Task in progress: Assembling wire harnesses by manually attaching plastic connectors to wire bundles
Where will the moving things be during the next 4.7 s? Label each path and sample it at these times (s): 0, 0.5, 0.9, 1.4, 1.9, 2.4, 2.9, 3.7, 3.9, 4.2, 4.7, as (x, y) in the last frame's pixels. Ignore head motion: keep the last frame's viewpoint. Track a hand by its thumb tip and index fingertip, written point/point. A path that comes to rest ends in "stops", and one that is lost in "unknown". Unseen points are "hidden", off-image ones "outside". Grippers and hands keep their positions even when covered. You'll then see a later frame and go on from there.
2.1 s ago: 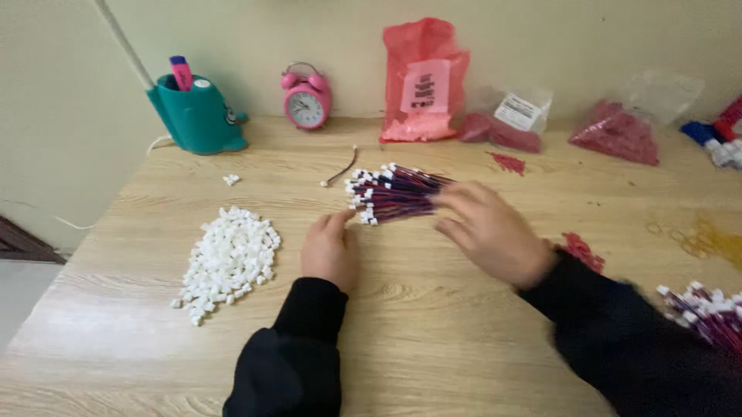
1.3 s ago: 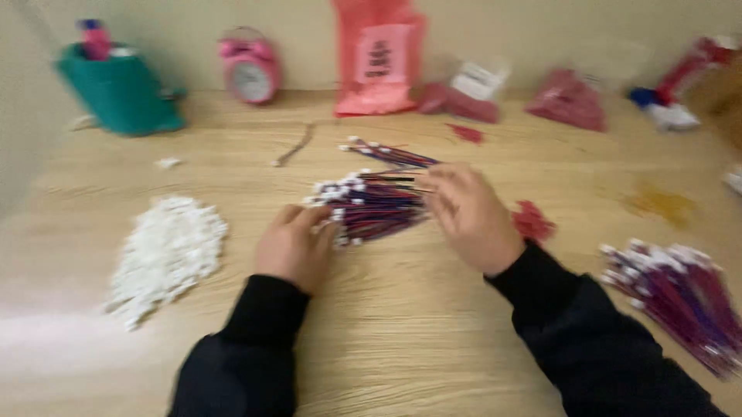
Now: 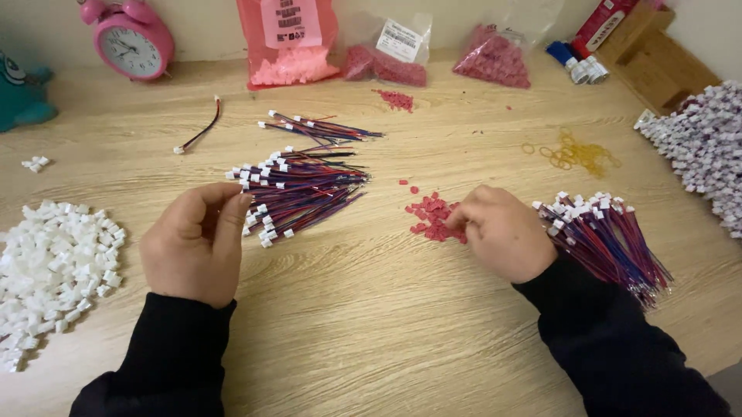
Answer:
wire harness with white connector: hidden hidden hidden hidden (308, 231) (281, 232) (279, 234) (302, 235) (303, 237) (301, 238) (306, 242)
small red plastic clip: hidden hidden (389, 299) (389, 299) (363, 271) (307, 235) (305, 233) (291, 237) (291, 240) stops
left hand: (240, 192)/(238, 187) (225, 206)/(220, 197) (231, 209)/(225, 196) (222, 208)/(215, 198) (270, 230)/(275, 223) (276, 229)/(278, 219) (277, 230)/(282, 219) (283, 238)/(279, 216) (283, 238)/(281, 220) (286, 237)/(282, 220) (287, 241)/(276, 219)
right hand: (470, 223)/(457, 232) (427, 234)/(409, 234) (397, 240)/(398, 234) (383, 311)/(386, 297) (369, 274)/(364, 279) (300, 238)/(299, 229) (295, 247)/(288, 226) (289, 244)/(284, 232) (289, 242)/(281, 235) (286, 244)/(278, 235) (289, 248)/(276, 242)

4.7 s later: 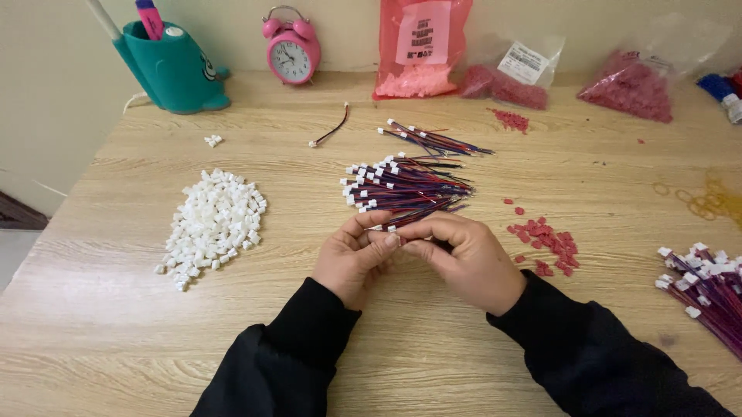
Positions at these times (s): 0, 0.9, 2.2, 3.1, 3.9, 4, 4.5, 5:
wire harness with white connector: (427, 239) (428, 277) stops
wire harness with white connector: hidden hidden (413, 220) (403, 215) (426, 226) (426, 227) (424, 227) (420, 233)
small red plastic clip: hidden hidden (492, 242) (410, 220) (406, 226) (404, 226) (400, 228) (403, 239)
left hand: (396, 236)/(387, 216) (370, 226)/(369, 208) (394, 224)/(392, 214) (394, 224)/(393, 209) (400, 227)/(395, 206) (397, 227)/(392, 206) (393, 225)/(389, 205) (399, 238)/(396, 213)
right hand: (405, 242)/(396, 234) (407, 263)/(400, 250) (490, 243)/(493, 243) (410, 229)/(402, 213) (405, 226)/(402, 221) (405, 227)/(399, 220) (400, 230)/(398, 217) (399, 241)/(395, 232)

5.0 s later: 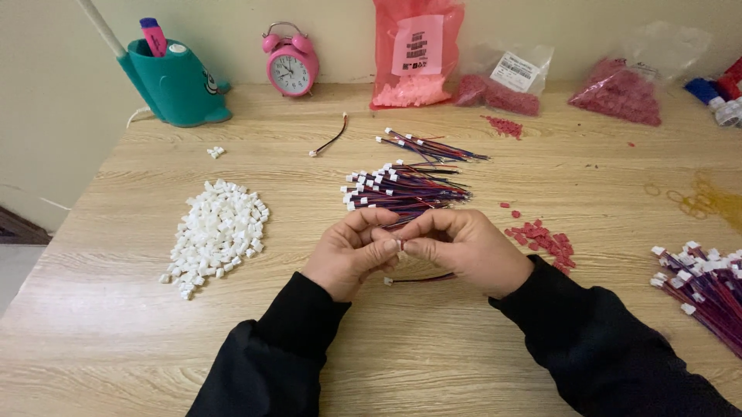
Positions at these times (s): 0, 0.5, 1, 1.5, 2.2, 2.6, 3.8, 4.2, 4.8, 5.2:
wire harness with white connector: (417, 239) (421, 243) (416, 247) (415, 248) (417, 246) (415, 243) (426, 287) stops
small red plastic clip: hidden hidden hidden hidden hidden hidden hidden (514, 261) (495, 282) (511, 261)
left hand: (398, 244)/(394, 220) (405, 250)/(402, 226) (399, 251)/(397, 220) (405, 254)/(402, 231) (403, 248)/(399, 220) (404, 245)/(401, 224) (371, 232)/(369, 217) (362, 226)/(359, 215) (393, 233)/(392, 222) (385, 234)/(386, 222)
right hand: (398, 247)/(393, 238) (402, 253)/(403, 245) (398, 249)/(400, 244) (401, 259)/(402, 252) (399, 255)/(398, 248) (399, 252)/(399, 243) (509, 274)/(506, 265) (517, 269)/(517, 260) (492, 279)/(493, 279) (517, 262)/(518, 255)

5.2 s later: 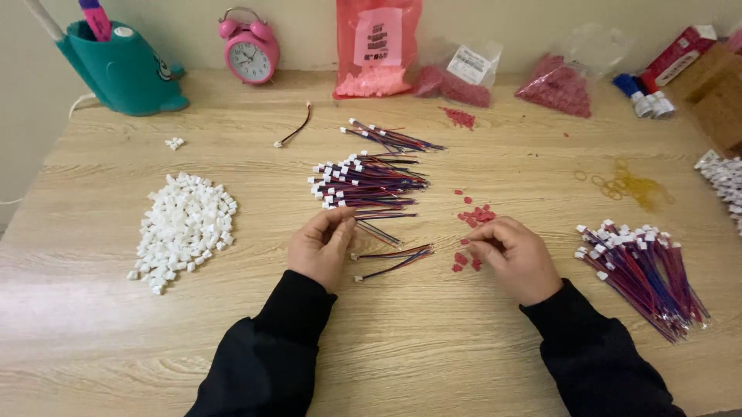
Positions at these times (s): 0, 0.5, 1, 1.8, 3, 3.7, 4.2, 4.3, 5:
wire harness with white connector: (380, 215) (382, 199) (381, 223) (396, 226) (398, 233) (396, 233) (395, 244) (396, 245) (398, 236)
wire harness with white connector: (373, 231) (381, 204) hidden hidden hidden hidden hidden hidden hidden
small red plastic clip: (465, 242) (466, 240) (382, 226) (376, 231) (375, 236) (371, 236) (377, 247) (378, 248) (378, 239)
left hand: (354, 221)/(355, 210) (364, 191)/(365, 184) (361, 226)/(359, 212) (368, 232)/(368, 220) (372, 236)/(365, 216) (369, 238)/(359, 209) (377, 244)/(372, 213) (380, 246)/(374, 213) (374, 240)/(364, 206)
right hand: (469, 243)/(470, 237) (469, 240)/(470, 233) (383, 231)/(381, 221) (378, 234)/(374, 225) (371, 240)/(371, 232) (375, 237)/(371, 230) (375, 246)/(372, 238) (376, 247)/(373, 239) (377, 239)/(373, 229)

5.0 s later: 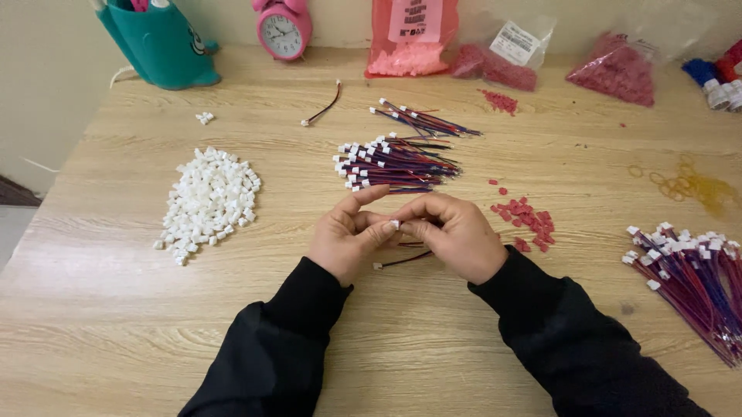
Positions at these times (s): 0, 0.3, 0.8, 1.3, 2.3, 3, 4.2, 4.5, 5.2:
wire harness with white connector: (422, 224) (412, 259) stops
wire harness with white connector: hidden hidden hidden (392, 186) (410, 192) (417, 208) stops
small red plastic clip: hidden hidden hidden (496, 235) (437, 200) (405, 198) (397, 209) stops
left hand: (396, 225)/(387, 189) (336, 194)/(334, 178) (359, 196)/(357, 183) (351, 184)/(351, 174) (375, 197)/(375, 188) (406, 210)/(404, 205) (388, 206)/(386, 190) (386, 209)/(392, 210) (386, 205)/(388, 214)
right hand: (398, 224)/(395, 214) (405, 232)/(399, 226) (536, 250)/(534, 239) (495, 236)/(496, 233) (455, 204)/(438, 198) (407, 193)/(408, 179) (398, 211)/(395, 201) stops

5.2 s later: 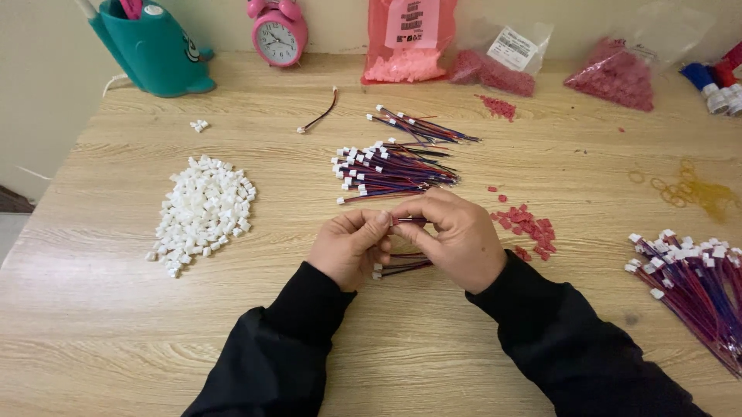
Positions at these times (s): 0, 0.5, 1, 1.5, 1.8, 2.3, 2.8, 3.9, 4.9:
right hand: (394, 223)/(389, 211) (392, 225)/(389, 213) (396, 221)/(387, 215) (395, 226)/(392, 218) (395, 228)/(391, 220) (395, 229)/(393, 223) (392, 235)/(390, 226) (396, 228)/(393, 222) (396, 224)/(393, 215)

